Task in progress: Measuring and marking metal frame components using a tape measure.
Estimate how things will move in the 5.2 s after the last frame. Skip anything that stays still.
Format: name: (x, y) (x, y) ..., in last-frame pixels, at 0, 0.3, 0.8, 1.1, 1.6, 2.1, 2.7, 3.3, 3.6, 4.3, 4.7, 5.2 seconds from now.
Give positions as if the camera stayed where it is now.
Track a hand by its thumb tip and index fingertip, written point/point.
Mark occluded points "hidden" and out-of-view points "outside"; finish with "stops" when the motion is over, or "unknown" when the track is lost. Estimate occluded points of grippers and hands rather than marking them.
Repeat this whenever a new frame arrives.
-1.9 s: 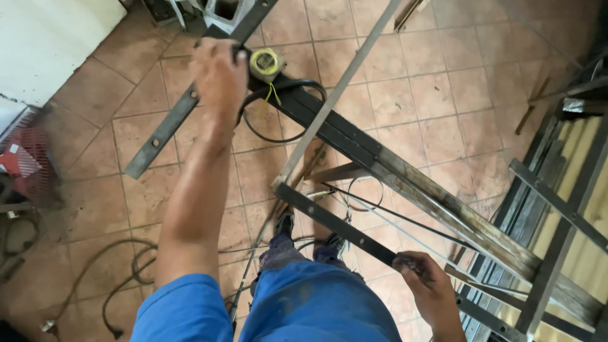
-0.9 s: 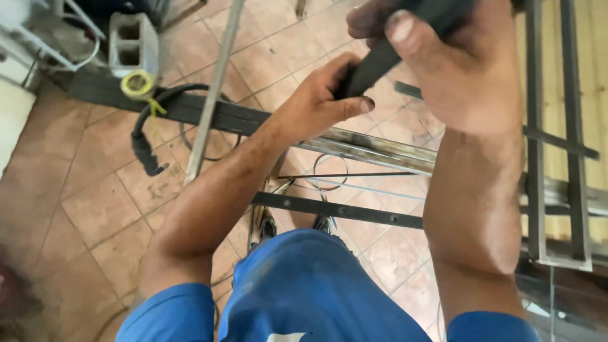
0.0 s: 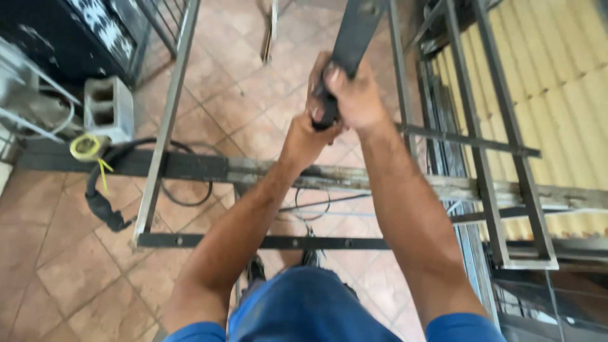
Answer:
dark flat steel bar with holes: (355, 33) outside outside (381, 77) (310, 180) (301, 180) (302, 181) (299, 179) (296, 176) (292, 179) (293, 180) (298, 169)
left hand: (343, 125)/(332, 133) (335, 123)/(330, 134) (344, 124)/(337, 135) (310, 125)/(299, 113) (280, 189)/(281, 178) (276, 189)/(272, 180) (270, 186)/(264, 180) (267, 184)/(261, 176) (267, 182)/(263, 173) (269, 185)/(263, 176) (265, 187)/(261, 176) (267, 176)/(268, 161)
right hand: (331, 77)/(314, 89) (305, 82)/(315, 67) (328, 58)/(331, 69) (384, 124)/(403, 115) (364, 193)/(368, 181) (346, 192)/(351, 183) (343, 191)/(351, 183) (339, 190)/(347, 180) (341, 191)/(347, 178) (341, 193)/(346, 180) (340, 191)/(345, 180) (341, 180)/(343, 166)

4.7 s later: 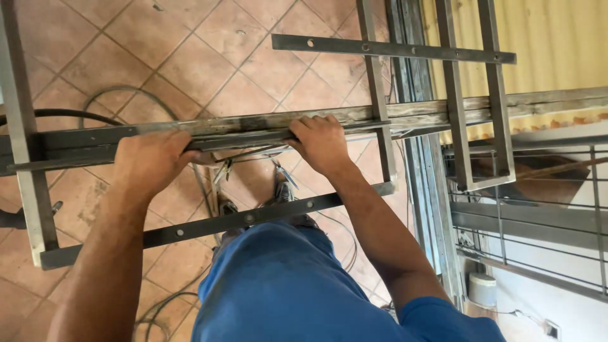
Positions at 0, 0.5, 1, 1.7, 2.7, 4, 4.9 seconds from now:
dark flat steel bar with holes: (228, 142) (232, 125) (228, 128) (238, 131) (207, 136) (221, 128) (214, 132)
thin pointed metal rod: hidden hidden hidden hidden hidden (346, 144) (310, 176)
left hand: (193, 157)/(183, 145) (194, 140)/(189, 119) (194, 143)/(188, 118) (207, 148)/(196, 123) (92, 140)/(69, 125) (233, 134)/(228, 114) (252, 198)/(246, 178)
right hand: (289, 144)/(293, 129) (290, 129)/(289, 110) (294, 137)/(290, 112) (301, 138)/(296, 113) (294, 139)/(293, 111) (288, 142)/(290, 143) (364, 178)/(358, 181)

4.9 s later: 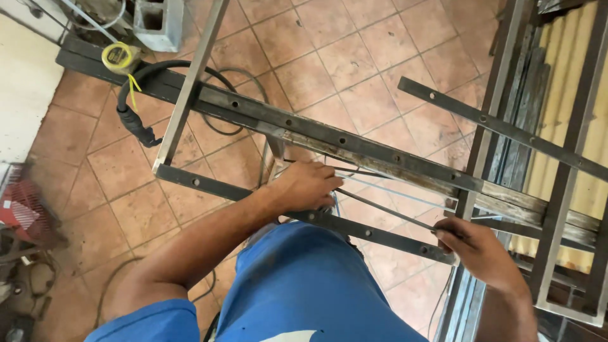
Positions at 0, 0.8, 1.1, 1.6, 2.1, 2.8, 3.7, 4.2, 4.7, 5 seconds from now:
dark flat steel bar with holes: (304, 215) (298, 216) (309, 204) (335, 142) (325, 139) (331, 139) stops
yellow tape measure: (119, 58) (119, 58) (119, 58) (119, 58) (127, 59) (298, 189) (401, 260) (426, 288) (434, 286) (496, 310)
thin pointed metal rod: (389, 210) (396, 235) (398, 240) (420, 169) (416, 177) (329, 198) (571, 299) (502, 228) stops
left hand: (332, 203)/(336, 184) (267, 225)/(275, 199) (275, 206)/(282, 181) (304, 142)/(309, 124) (147, 60)/(117, 40) (253, 208)/(265, 160) (409, 252)/(406, 238) (432, 282)/(421, 272) (426, 278)/(418, 273) (249, 187)/(244, 189)
right hand: (442, 236)/(434, 236) (372, 253)/(372, 223) (378, 240)/(380, 220) (399, 177)/(404, 151) (397, 174)/(399, 153) (284, 219)/(299, 186) (578, 278)/(587, 273) (493, 229)/(501, 224) (432, 303)/(434, 251) (479, 285)/(477, 281)

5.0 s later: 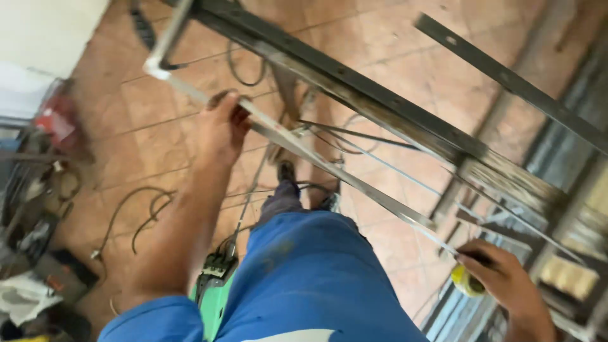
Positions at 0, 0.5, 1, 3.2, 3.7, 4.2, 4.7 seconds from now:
yellow tape measure: (467, 279) (387, 221) (361, 204) (450, 249) (451, 251) (441, 259) (453, 249)
left hand: (236, 95)/(231, 95) (280, 124)/(275, 113) (246, 119)/(245, 110) unknown
right hand: (461, 260)/(460, 256) (403, 205)/(400, 210) (381, 196)/(380, 201) (440, 227)/(449, 230) (437, 225)/(444, 229) stops

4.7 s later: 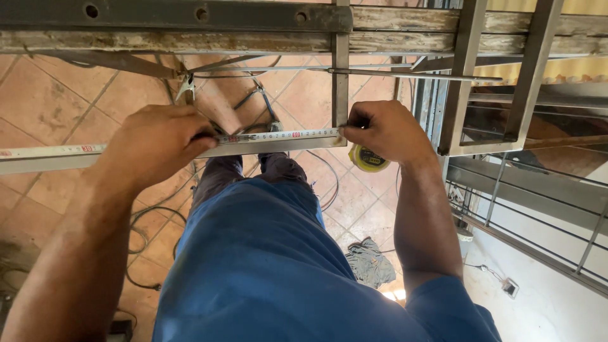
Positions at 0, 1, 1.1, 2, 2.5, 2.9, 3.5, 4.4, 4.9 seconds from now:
yellow tape measure: (369, 158) (378, 153) (379, 153) (379, 152) (378, 151) (370, 170) (310, 189) (234, 249) (189, 247)
left hand: (213, 142)/(205, 140) (222, 137)/(220, 133) (223, 138)/(216, 137) (219, 136)/(211, 133) (218, 135)/(209, 135) (219, 142)/(204, 132) (215, 163)/(195, 161) outside (93, 239)/(116, 217)
right hand: (344, 131)/(353, 134) (347, 130)/(352, 137) (349, 129)/(353, 138) (349, 128)/(352, 136) (347, 134)/(351, 134) (348, 148)/(342, 143) (293, 156)/(290, 150) (260, 191)/(256, 179) (173, 218)/(175, 217)

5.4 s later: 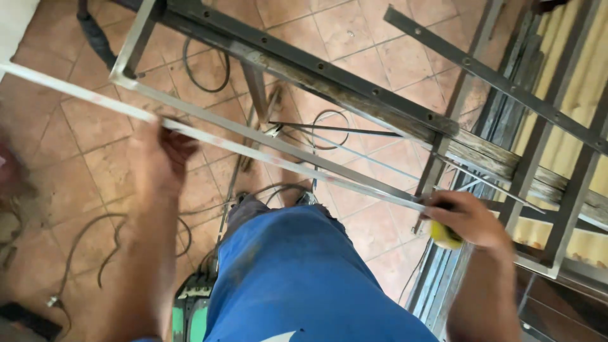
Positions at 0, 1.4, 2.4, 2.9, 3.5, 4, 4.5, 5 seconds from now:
yellow tape measure: (445, 233) (270, 159) (254, 143) (262, 146) (232, 138) (219, 131) (206, 120) (203, 118)
left hand: (154, 114)/(168, 124) (150, 81)/(139, 94) (89, 54)/(105, 62) (99, 61)/(114, 65) (106, 61)/(117, 63) (100, 54)/(106, 57) (108, 59)/(118, 56) (113, 66)/(113, 62)
right hand: (424, 214)/(421, 213) (266, 145)/(269, 139) (289, 147)/(292, 142) (305, 150)/(309, 144) (260, 135)/(263, 129) (244, 123)/(244, 119) (228, 114)/(231, 112) (229, 116)/(234, 114)

